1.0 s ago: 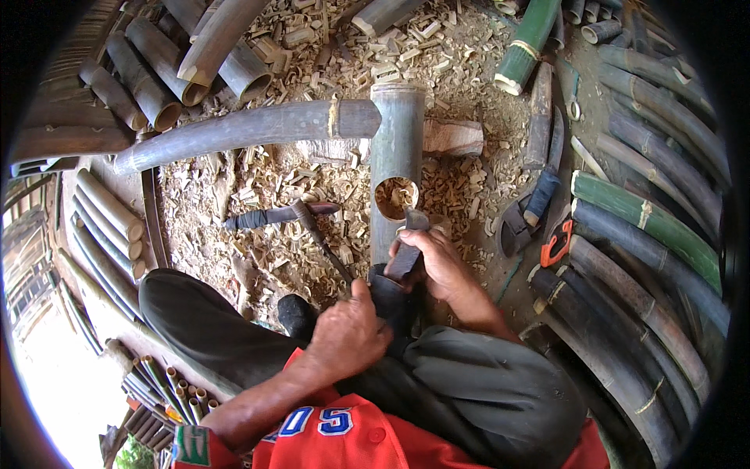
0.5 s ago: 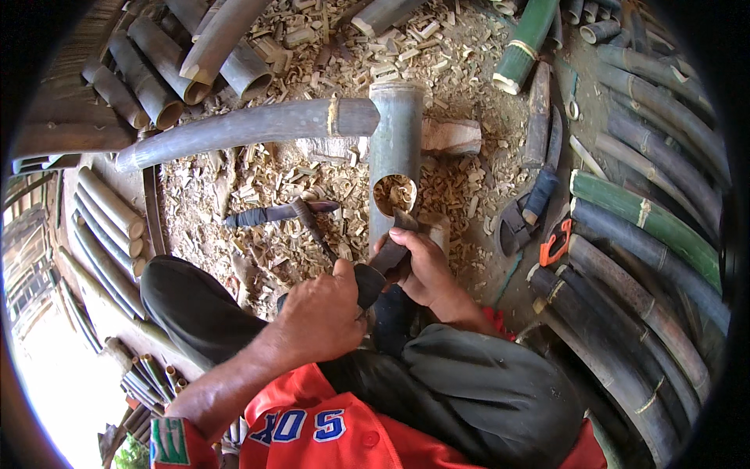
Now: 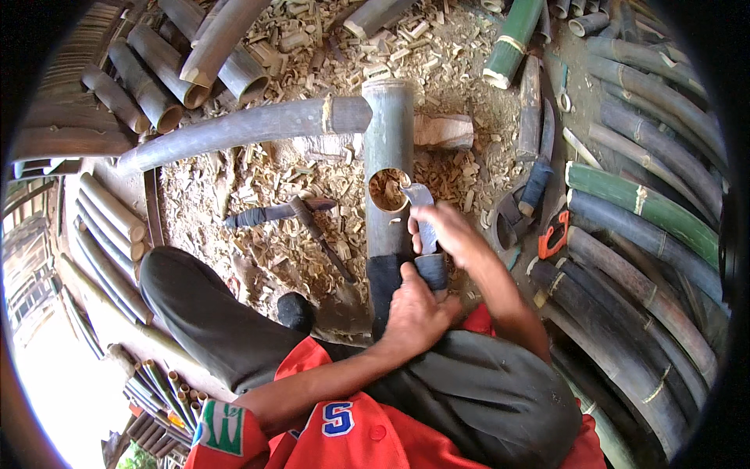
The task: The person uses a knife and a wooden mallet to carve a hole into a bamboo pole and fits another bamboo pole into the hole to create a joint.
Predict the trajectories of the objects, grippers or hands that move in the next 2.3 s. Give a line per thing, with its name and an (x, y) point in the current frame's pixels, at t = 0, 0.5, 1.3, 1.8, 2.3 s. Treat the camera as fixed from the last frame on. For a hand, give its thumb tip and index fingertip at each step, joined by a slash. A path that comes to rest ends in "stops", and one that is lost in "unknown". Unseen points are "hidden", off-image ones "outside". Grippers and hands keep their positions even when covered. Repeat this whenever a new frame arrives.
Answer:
carving knife with black-wrapped handle: (429, 246) (342, 229) (388, 229) (481, 191) (426, 111)
left hand: (458, 300)/(415, 279) (328, 270)/(305, 256) (364, 275)/(351, 264) (473, 215)/(511, 159) (421, 160)/(370, 93)
right hand: (412, 211)/(410, 226) (353, 204)/(350, 208) (399, 222)/(375, 219) (475, 184)/(484, 167) (412, 153)/(405, 134)

